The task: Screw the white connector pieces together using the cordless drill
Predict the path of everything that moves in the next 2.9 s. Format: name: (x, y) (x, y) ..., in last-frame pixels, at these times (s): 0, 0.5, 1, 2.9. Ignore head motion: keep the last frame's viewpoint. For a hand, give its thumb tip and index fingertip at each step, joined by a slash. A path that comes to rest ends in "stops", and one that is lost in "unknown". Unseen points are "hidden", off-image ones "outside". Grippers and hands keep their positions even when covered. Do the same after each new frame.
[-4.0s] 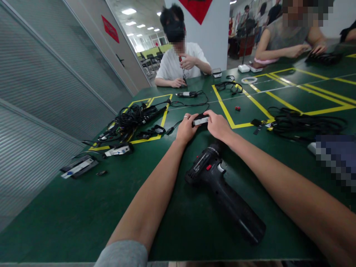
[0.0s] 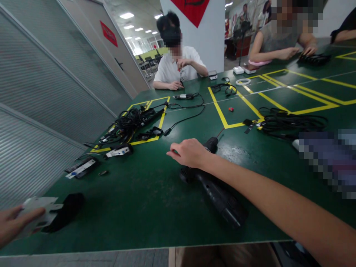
right hand: (169, 153)/(176, 152) (168, 153)/(176, 153) (173, 147)/(165, 143) (162, 178)/(155, 160)

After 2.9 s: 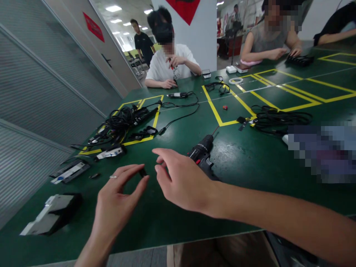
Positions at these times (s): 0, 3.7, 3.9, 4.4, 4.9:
black plastic housing: (62, 212) hidden (89, 198) (185, 125) (191, 120)
white notched insert piece: (47, 215) hidden (99, 188) (188, 126) (193, 120)
right hand: (159, 177)/(151, 159) (216, 148)/(207, 151) (215, 150)/(206, 152) (216, 150)/(207, 152) (193, 186)/(200, 155)

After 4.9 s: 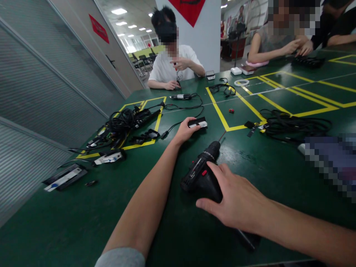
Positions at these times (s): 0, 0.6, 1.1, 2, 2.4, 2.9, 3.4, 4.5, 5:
black cordless drill: (212, 185) (217, 175) (245, 151) (248, 148) (247, 150) (241, 153) (241, 153) (239, 154) (237, 155)
right hand: (200, 201)/(207, 163) (227, 187)/(212, 157) (234, 154)/(229, 132) (233, 153)/(226, 146) (231, 153)/(228, 150) (228, 158)/(227, 156) (227, 159)/(227, 157) (224, 159)/(224, 157) (220, 165)/(220, 160)

